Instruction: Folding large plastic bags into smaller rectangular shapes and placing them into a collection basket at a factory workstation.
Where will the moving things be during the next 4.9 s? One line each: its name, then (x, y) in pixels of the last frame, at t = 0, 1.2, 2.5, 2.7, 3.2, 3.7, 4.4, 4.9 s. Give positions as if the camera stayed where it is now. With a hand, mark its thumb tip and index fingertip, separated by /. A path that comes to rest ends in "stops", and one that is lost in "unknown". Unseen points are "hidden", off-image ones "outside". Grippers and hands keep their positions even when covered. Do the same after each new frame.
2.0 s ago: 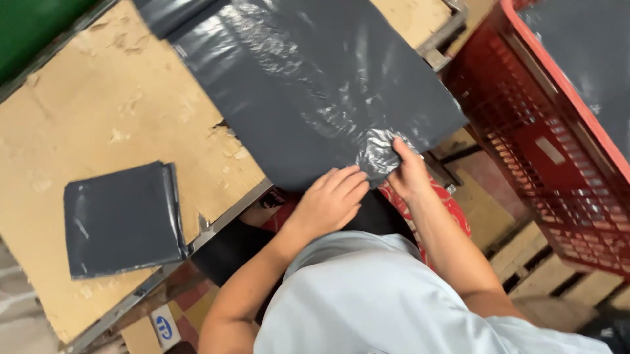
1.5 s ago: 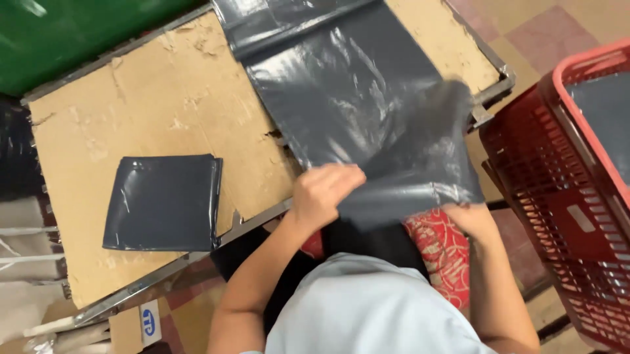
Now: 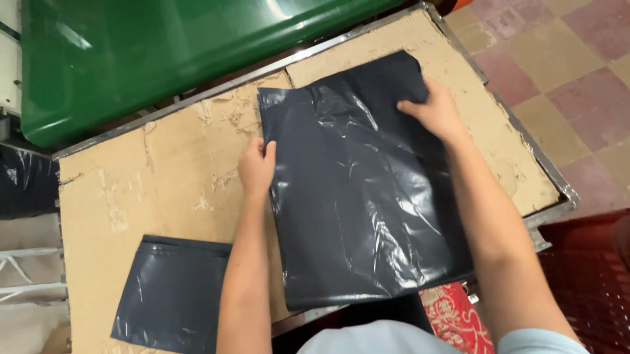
dark grey plastic bag: (359, 187) (378, 186) (402, 212) (418, 187) (423, 188) (158, 289) (169, 304) (351, 295)
small folded dark grey plastic bag: (175, 293) (175, 293) (175, 293) (175, 293) (175, 293) (175, 293) (177, 301) (345, 298)
left hand: (272, 143)/(264, 146) (304, 243)/(308, 226) (380, 213)/(379, 223) (350, 143)/(363, 168) (380, 163)/(370, 159) (103, 318)/(78, 327) (154, 279)/(134, 266) (316, 314)/(295, 285)
right hand: (399, 107)/(412, 87) (476, 189)/(458, 171) (414, 274)/(401, 262) (455, 237)/(440, 238) (461, 220)/(453, 220) (249, 285)/(249, 265) (199, 305)/(224, 243) (402, 294)/(402, 278)

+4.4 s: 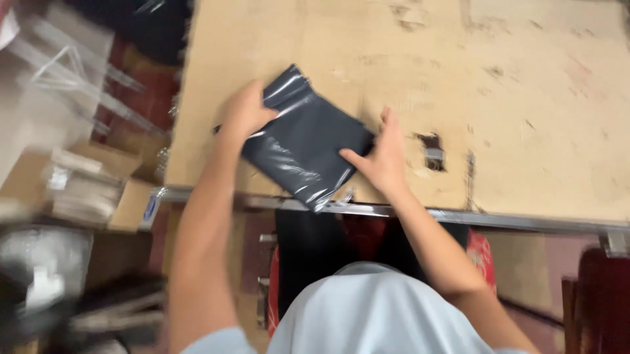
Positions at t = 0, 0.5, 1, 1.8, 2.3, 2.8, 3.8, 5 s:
dark grey plastic bag: (303, 140) (565, 175) outside outside outside hidden hidden hidden
small folded dark grey plastic bag: (297, 146) (528, 190) outside outside hidden hidden hidden hidden
dark grey plastic bag: hidden hidden hidden hidden outside outside (359, 155) (334, 79)
dark grey plastic bag: hidden hidden hidden hidden outside outside (519, 107) (519, 107)
left hand: (279, 118)/(264, 98) (590, 156)/(611, 115) outside outside (454, 24)/(440, 21) outside (313, 257)/(277, 213) (325, 98)/(321, 88)
right hand: (339, 151)/(384, 108) (579, 204)/(588, 191) outside outside outside/(629, 91) outside (415, 196)/(409, 186) (362, 119)/(358, 89)

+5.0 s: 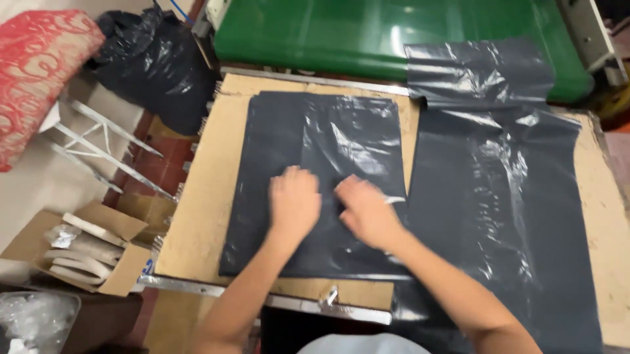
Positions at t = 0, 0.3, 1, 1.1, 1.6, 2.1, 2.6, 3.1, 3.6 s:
dark grey plastic bag: (317, 182) (318, 181) (311, 221) (308, 227) (314, 236) (319, 236) (319, 237) (313, 218) (300, 229)
left hand: (312, 192)/(309, 183) (325, 193)/(322, 172) (218, 165)/(251, 164) (233, 169)/(254, 175) (332, 201)/(332, 178) (282, 214)/(254, 186) (254, 287)/(246, 286) (254, 212)/(255, 202) (309, 259)/(302, 222)
right hand: (346, 212)/(342, 185) (352, 139)/(357, 117) (372, 234)/(371, 233) (372, 253)/(369, 251) (323, 190)/(324, 173) (365, 203)/(383, 178) (286, 308)/(294, 260) (350, 248)/(346, 254) (427, 350)/(411, 347)

